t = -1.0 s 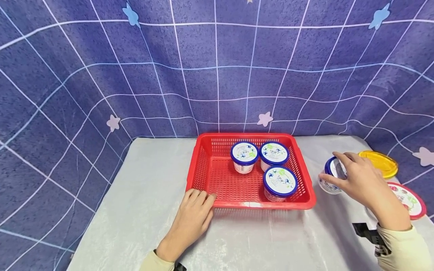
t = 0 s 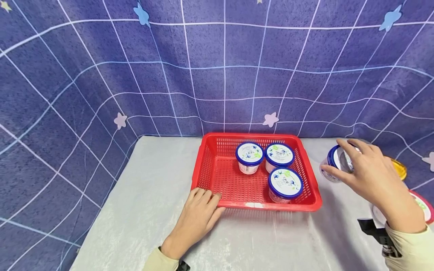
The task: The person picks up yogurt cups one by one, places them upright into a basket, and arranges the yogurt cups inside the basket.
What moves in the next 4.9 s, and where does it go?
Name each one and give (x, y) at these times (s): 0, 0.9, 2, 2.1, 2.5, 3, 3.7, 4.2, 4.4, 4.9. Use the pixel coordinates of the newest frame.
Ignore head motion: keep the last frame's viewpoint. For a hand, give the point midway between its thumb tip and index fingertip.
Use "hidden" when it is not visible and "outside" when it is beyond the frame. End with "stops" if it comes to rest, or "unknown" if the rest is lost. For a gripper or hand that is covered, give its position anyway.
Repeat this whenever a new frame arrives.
yogurt cup with blue-rimmed lid: (337, 163) (305, 158) (260, 160) (257, 161) (249, 173) (244, 183) (245, 183) (251, 184) stops
right hand: (326, 154) (293, 153) (245, 158) (241, 161) (234, 172) (229, 183) (230, 184) (238, 185) (244, 184) (274, 178)

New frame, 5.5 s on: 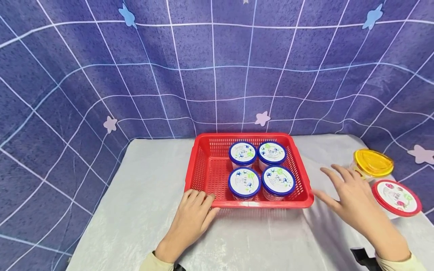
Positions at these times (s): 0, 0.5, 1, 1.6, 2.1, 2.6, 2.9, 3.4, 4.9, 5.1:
yogurt cup with red-rimmed lid: (393, 199) (393, 199) (387, 199) (386, 200) (386, 198) (385, 198) (385, 198) (384, 197) (335, 159) (326, 156)
right hand: (312, 182) (346, 191) (379, 189) (380, 191) (380, 195) (381, 194) (379, 194) (376, 193) (328, 164) (321, 161)

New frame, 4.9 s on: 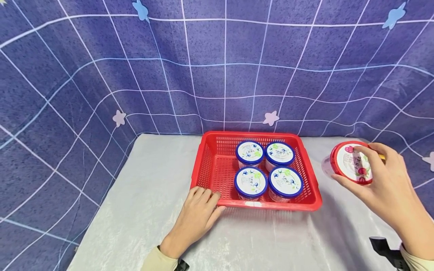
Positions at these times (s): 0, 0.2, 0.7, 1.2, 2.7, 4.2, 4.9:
yogurt cup with red-rimmed lid: (349, 163) (341, 159) (309, 154) (278, 148) (218, 145) (222, 155) (222, 155)
right hand: (340, 167) (332, 164) (300, 157) (269, 151) (209, 145) (225, 153) (257, 152)

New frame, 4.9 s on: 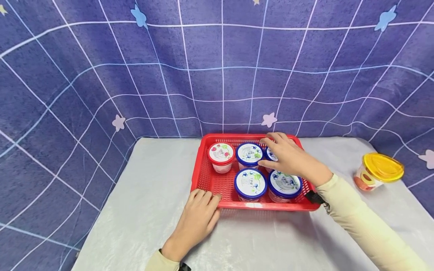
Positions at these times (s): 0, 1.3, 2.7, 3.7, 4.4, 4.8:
yogurt cup with yellow lid: (378, 172) (378, 172) (375, 169) (339, 144) (260, 148) (237, 159)
right hand: (256, 153) (343, 142) (368, 158) (335, 139) (253, 139) (229, 151)

